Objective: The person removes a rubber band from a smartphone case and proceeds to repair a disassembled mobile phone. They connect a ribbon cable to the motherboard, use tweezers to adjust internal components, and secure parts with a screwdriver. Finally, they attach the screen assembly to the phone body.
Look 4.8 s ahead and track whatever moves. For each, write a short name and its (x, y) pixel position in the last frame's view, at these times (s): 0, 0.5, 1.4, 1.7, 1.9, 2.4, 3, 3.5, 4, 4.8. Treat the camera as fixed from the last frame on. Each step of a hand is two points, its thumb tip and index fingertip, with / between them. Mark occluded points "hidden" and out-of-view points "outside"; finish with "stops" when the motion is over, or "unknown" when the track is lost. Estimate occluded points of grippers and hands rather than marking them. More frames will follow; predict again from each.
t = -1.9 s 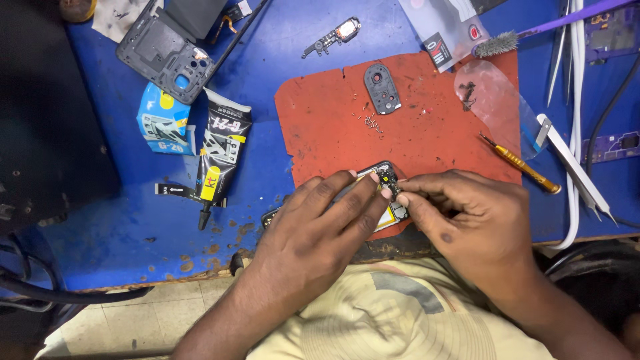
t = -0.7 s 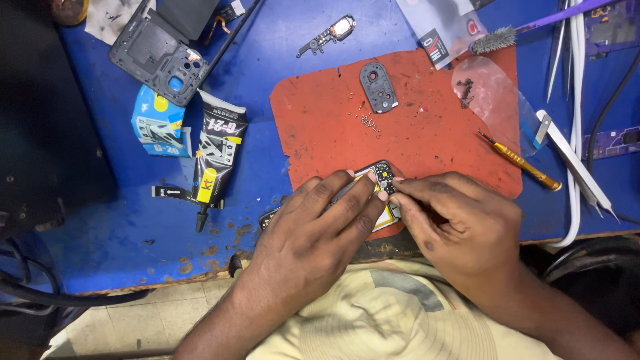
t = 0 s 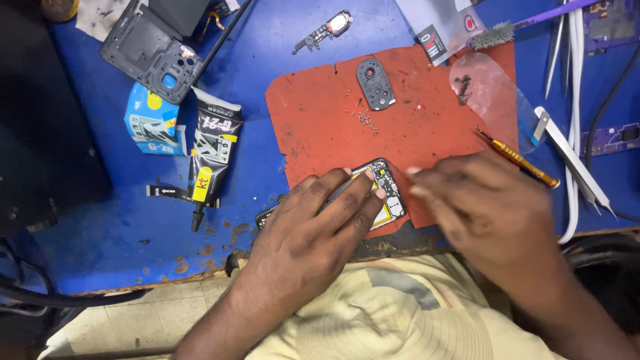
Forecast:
opened smartphone with exposed battery: (334, 210) (333, 209) (333, 207) (332, 206) (332, 206) (328, 211) (327, 210) (325, 210) (322, 212) (317, 214)
left hand: (354, 235)/(374, 195) (351, 233)/(374, 192) (351, 230)/(374, 186) (349, 231)/(373, 188) (352, 232)/(376, 188) (352, 223)/(372, 176) (353, 221)/(372, 175) (357, 218)/(371, 174) (362, 205)/(371, 185) (353, 208)/(369, 182)
right hand: (426, 195)/(417, 172) (404, 212)/(396, 189) (412, 213)/(402, 193) (421, 217)/(400, 188) (417, 217)/(399, 188) (410, 223)/(395, 195) (417, 225)/(398, 201) (413, 225)/(395, 200) (415, 230)/(392, 206) (419, 232)/(388, 207)

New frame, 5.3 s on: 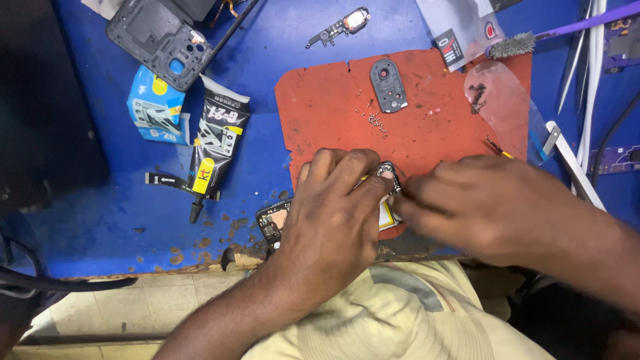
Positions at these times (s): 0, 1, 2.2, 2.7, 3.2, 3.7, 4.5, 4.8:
opened smartphone with exposed battery: (332, 206) (335, 202) (335, 199) (351, 191) (360, 201) (397, 252) (423, 263) (442, 318)
left hand: (372, 206)/(389, 180) (377, 205)/(393, 176) (376, 200)/(395, 168) (386, 225)/(390, 147) (392, 229)/(400, 158) (421, 261)/(390, 174) (412, 267)/(399, 255) (424, 325)/(423, 312)
right hand: (438, 225)/(409, 198) (407, 196)/(423, 189) (400, 201)/(426, 191) (418, 193)/(442, 186) (420, 191)/(445, 162) (429, 227)/(470, 183) (423, 262)/(431, 238) (450, 332)/(462, 302)

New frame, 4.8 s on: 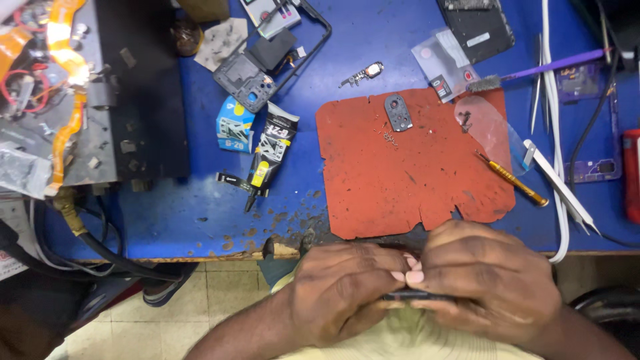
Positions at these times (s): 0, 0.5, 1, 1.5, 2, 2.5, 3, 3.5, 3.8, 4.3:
opened smartphone with exposed battery: (410, 285) (395, 264) (386, 266) (377, 255) (375, 251) (378, 251) (380, 254) (378, 256) (380, 246) (348, 186)
left hand: (396, 295)/(392, 273) (389, 280)/(391, 263) (380, 245)/(372, 232) (372, 219)/(370, 214) (373, 214)/(371, 208) (374, 215)/(374, 208) (374, 215)/(376, 210) (380, 229)/(376, 212) (379, 235)/(373, 194) (358, 197)/(392, 149)
right hand: (418, 303)/(425, 269) (403, 295)/(414, 266) (408, 244)/(408, 230) (408, 221)/(396, 201) (403, 213)/(395, 197) (398, 221)/(392, 199) (395, 225)/(393, 208) (393, 227)/(392, 211) (418, 208)/(410, 189) (580, 133)/(584, 130)

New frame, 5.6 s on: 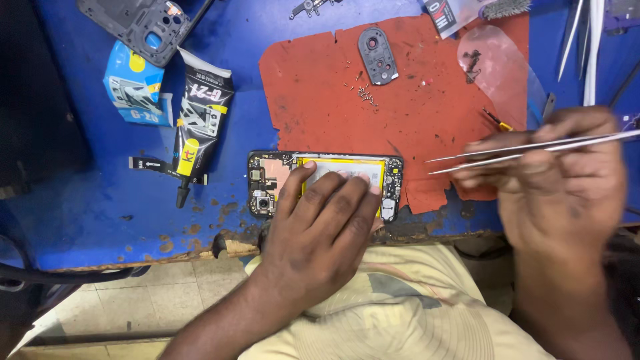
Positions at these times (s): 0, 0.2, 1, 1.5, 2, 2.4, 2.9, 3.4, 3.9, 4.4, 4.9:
opened smartphone with exposed battery: (325, 187) (318, 186) (311, 190) (310, 192) (309, 191) (312, 194) (310, 197) stops
long silver tweezers: (540, 149) (505, 144) (474, 150) (474, 153) (474, 144) (484, 149) (485, 156) (483, 168) (487, 170) stops
left hand: (372, 222)/(373, 190) (374, 213)/(371, 187) (368, 220)/(372, 193) (370, 218)/(372, 195) (369, 211)/(369, 191) (359, 214)/(366, 180) (358, 221)/(369, 185) stops
right hand: (542, 155)/(539, 141) (497, 147)/(493, 143) (432, 173)/(461, 155) (430, 174)/(457, 159) (436, 164)/(468, 150) (443, 167)/(478, 156) (441, 175)/(478, 158) (437, 186)/(458, 171) (435, 187)/(458, 172) (430, 188)/(455, 174) (431, 190)/(457, 174)

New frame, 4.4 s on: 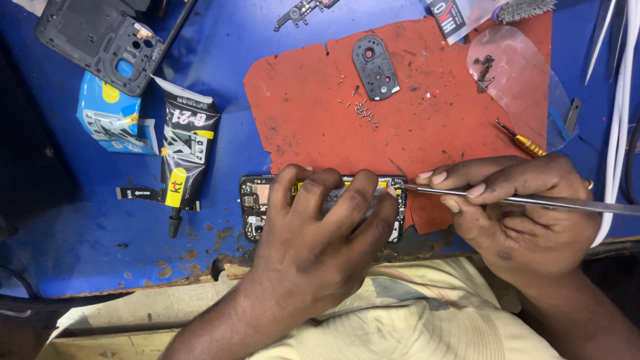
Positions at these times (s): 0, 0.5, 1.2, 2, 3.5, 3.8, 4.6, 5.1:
long silver tweezers: (522, 200) (524, 202) (532, 184) (528, 177) (523, 168) (524, 169) (524, 191) (524, 195)
right hand: (453, 198)/(483, 183) (454, 200)/(485, 184) (458, 194)/(504, 168) (452, 190)/(493, 166) (450, 187)/(490, 161) (449, 189)/(489, 161) (447, 200)/(488, 178) (448, 200)/(487, 179)

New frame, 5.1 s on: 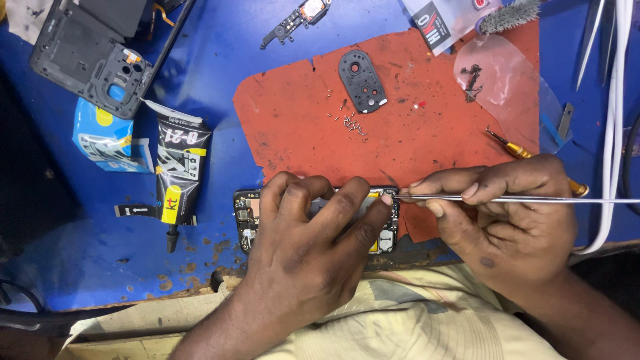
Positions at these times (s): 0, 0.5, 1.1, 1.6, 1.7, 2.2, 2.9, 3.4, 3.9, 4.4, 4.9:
left hand: (362, 236)/(384, 203) (363, 236)/(383, 203) (366, 236)/(383, 206) (364, 236)/(383, 204) (363, 236)/(383, 203) (365, 238)/(383, 206) (366, 237)/(385, 205) (368, 239)/(386, 205) (367, 237)/(382, 191) (368, 234)/(380, 206) (371, 251)/(384, 225)
right hand: (443, 204)/(480, 183) (442, 203)/(483, 186) (442, 204)/(479, 191) (440, 205)/(478, 193) (437, 206)/(473, 196) (450, 201)/(493, 185) (444, 205)/(477, 193) (444, 205)/(480, 191) (449, 204)/(490, 188) (450, 203)/(489, 187) (447, 206)/(489, 182)

